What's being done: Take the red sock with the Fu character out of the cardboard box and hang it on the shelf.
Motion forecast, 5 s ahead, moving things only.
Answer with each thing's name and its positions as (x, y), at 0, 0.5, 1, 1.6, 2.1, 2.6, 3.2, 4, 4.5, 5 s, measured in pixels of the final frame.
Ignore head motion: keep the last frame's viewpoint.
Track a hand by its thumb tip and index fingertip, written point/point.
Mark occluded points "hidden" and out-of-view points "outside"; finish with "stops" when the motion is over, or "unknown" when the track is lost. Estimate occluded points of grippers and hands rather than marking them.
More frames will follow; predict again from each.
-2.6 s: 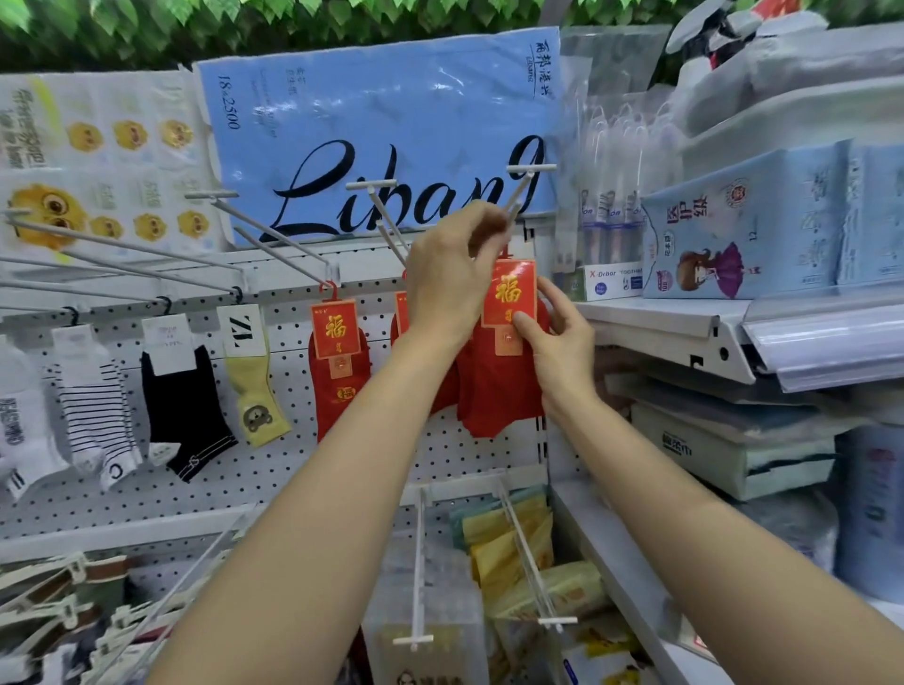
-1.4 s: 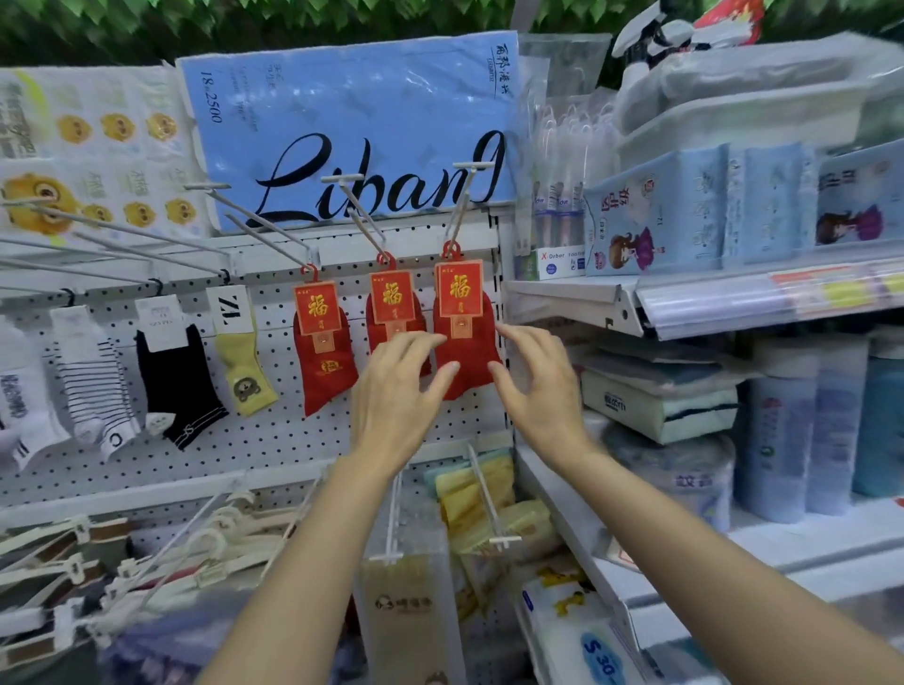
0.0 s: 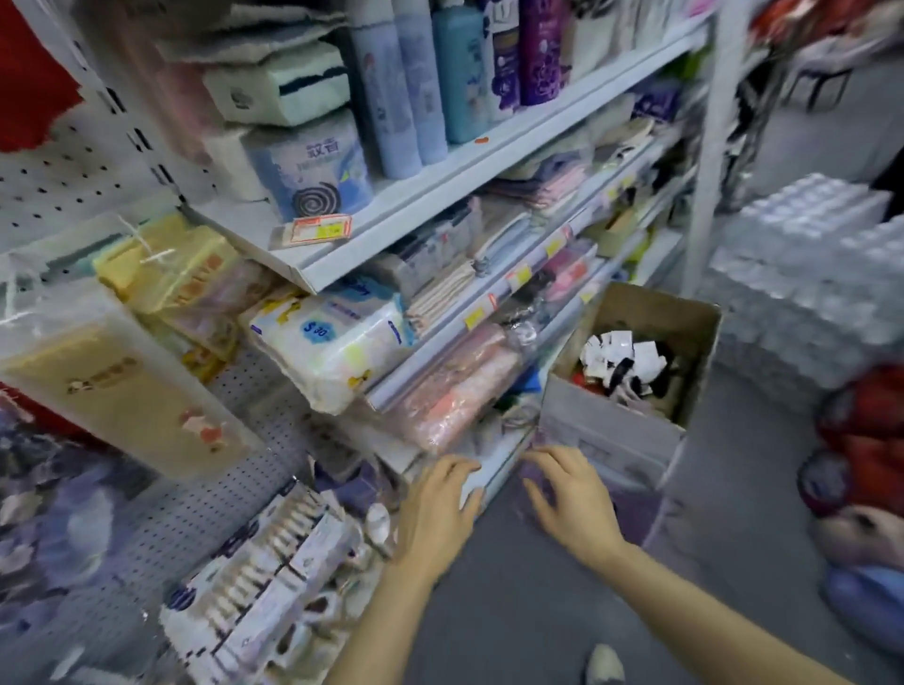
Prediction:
red sock with Fu label: hidden (588, 388) (588, 388) (602, 380) (614, 373) (629, 400) (659, 369) (648, 321) (558, 320) (362, 385)
red sock with Fu label: hidden hidden hidden hidden (600, 372) (613, 399) (607, 378) (587, 319) (487, 330) (264, 426)
left hand: (479, 487)/(477, 471) (609, 408)/(608, 393) (602, 376)/(594, 381) (603, 393)/(589, 392) (615, 366)/(606, 368) (617, 407)/(618, 402) (613, 378)/(611, 380) (581, 320)/(579, 316) (481, 333)/(459, 324) (248, 435)/(188, 414)
right hand: (529, 481)/(524, 462) (666, 436)/(663, 413) (656, 396)/(654, 378) (640, 399)/(637, 385) (650, 374)/(641, 381) (630, 386)/(638, 396) (666, 359)/(673, 345) (657, 312)/(663, 288) (566, 306)/(567, 275) (361, 373)/(361, 324)

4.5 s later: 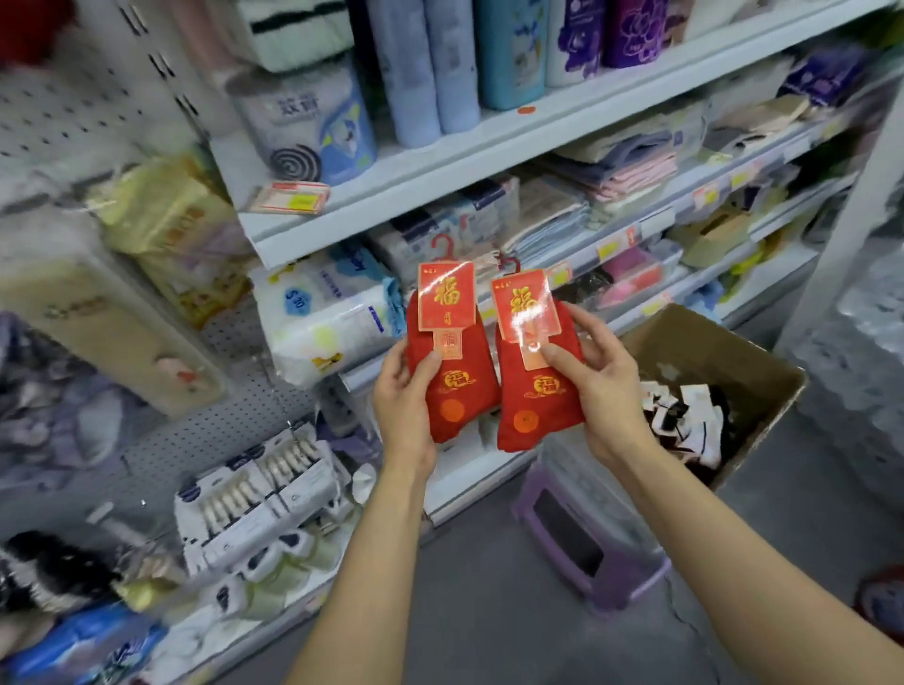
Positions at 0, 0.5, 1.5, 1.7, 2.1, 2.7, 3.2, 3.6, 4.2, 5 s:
red sock with Fu label: (535, 360) (262, 391) outside outside outside outside hidden hidden hidden hidden
red sock with Fu label: (451, 350) (116, 424) outside outside outside outside outside outside outside outside
left hand: (439, 354)/(424, 335) (123, 420)/(77, 383) outside outside outside outside outside outside outside outside
right hand: (542, 349)/(561, 308) (250, 384)/(267, 328) outside outside outside outside outside outside outside outside

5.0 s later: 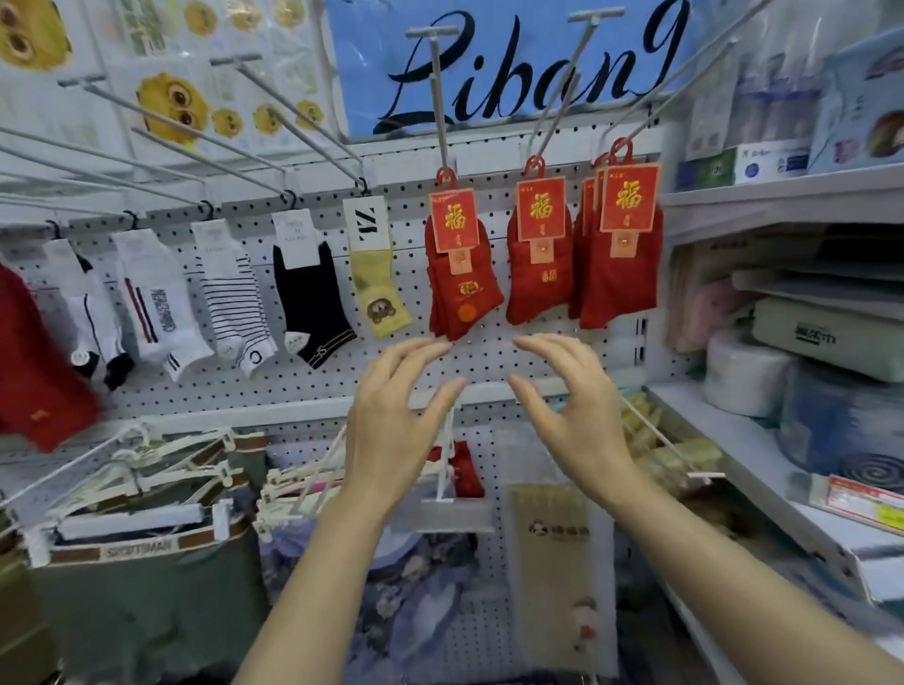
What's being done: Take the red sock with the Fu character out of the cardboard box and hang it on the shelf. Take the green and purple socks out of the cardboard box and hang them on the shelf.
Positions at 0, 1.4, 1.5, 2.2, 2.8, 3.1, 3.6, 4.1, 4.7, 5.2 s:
left hand: (457, 377)/(446, 346) outside outside outside outside outside outside outside outside outside
right hand: (513, 374)/(517, 340) outside outside outside outside outside outside outside outside outside

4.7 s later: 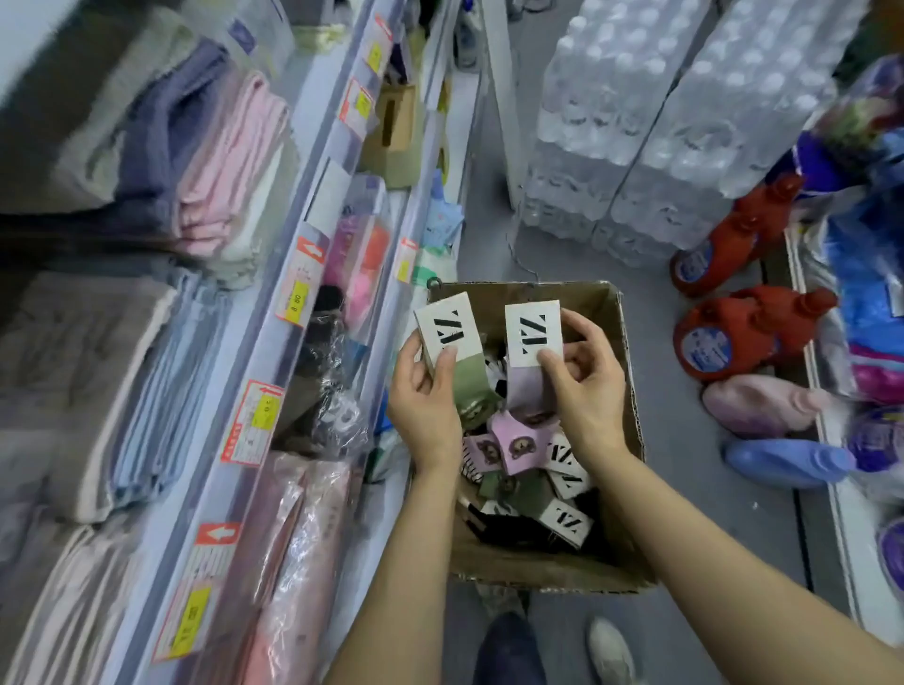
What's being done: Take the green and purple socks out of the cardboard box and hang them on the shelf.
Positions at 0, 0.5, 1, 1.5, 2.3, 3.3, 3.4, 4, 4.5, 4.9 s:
green sock with ZL label: (460, 364) (396, 461) outside hidden hidden hidden hidden hidden hidden hidden
purple sock with ZL label: (533, 370) (544, 547) hidden hidden hidden hidden hidden hidden hidden hidden
left hand: (449, 351)/(424, 332) (374, 568)/(284, 560) unknown
right hand: (544, 350)/(558, 313) (546, 498)/(552, 418) unknown

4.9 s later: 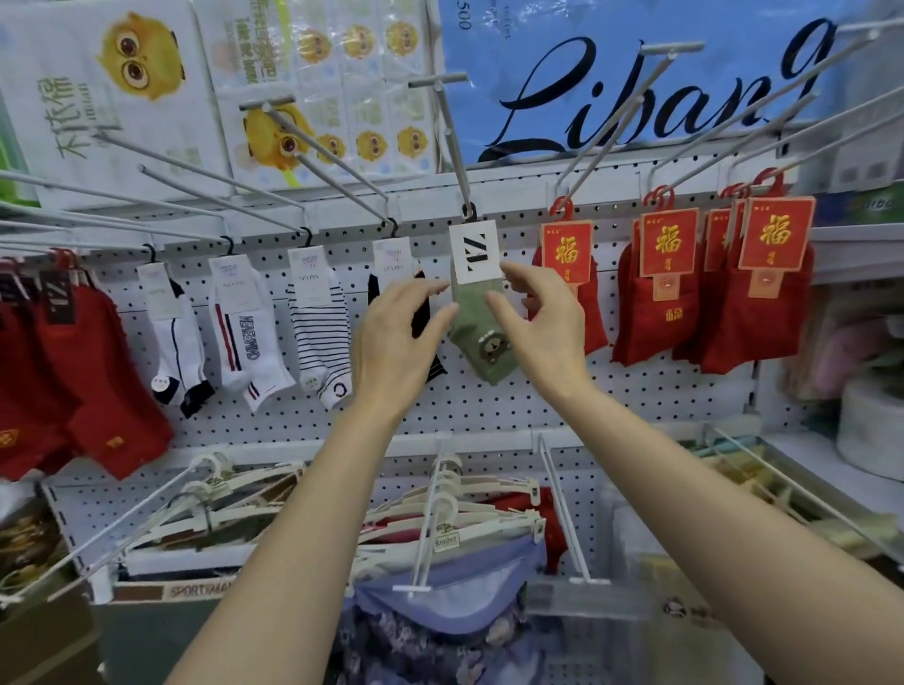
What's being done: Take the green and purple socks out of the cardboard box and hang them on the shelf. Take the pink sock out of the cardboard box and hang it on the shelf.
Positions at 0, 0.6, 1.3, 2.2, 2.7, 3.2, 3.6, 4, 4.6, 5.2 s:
left hand: (451, 300)/(446, 279) (475, 511)/(469, 470) outside unknown
right hand: (491, 291)/(501, 265) (538, 518)/(549, 481) outside unknown

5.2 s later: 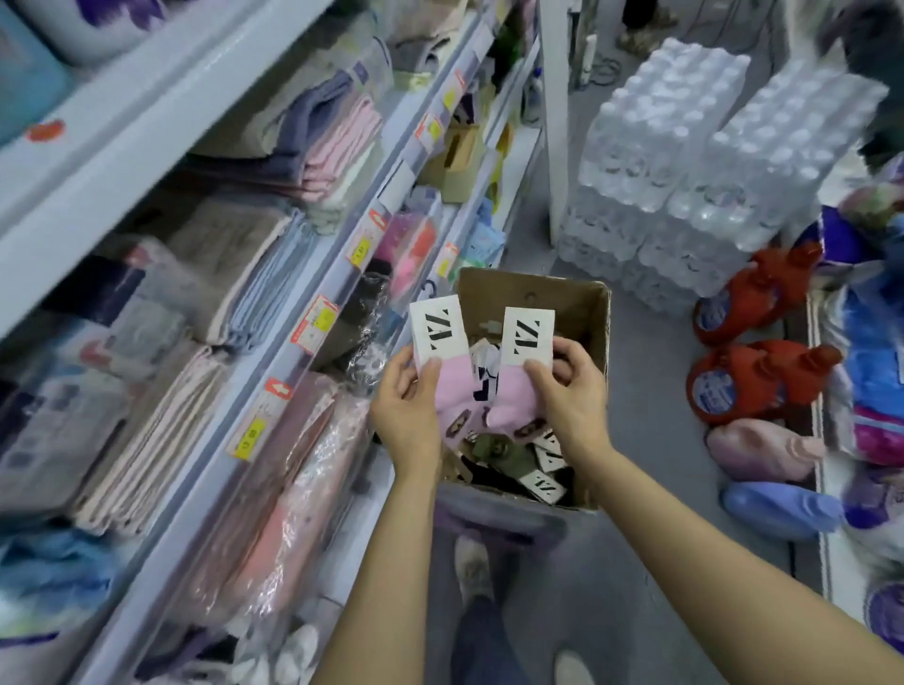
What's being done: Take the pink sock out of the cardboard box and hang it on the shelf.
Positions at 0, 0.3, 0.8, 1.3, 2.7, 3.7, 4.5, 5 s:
pink sock with ZL label: (449, 370) (398, 477) outside hidden hidden hidden hidden hidden
pink sock with ZL label: (520, 374) (501, 466) outside hidden hidden hidden hidden hidden
left hand: (436, 363)/(418, 345) (378, 475)/(318, 446) outside unknown
right hand: (529, 361)/(538, 343) (506, 440)/(517, 381) outside unknown

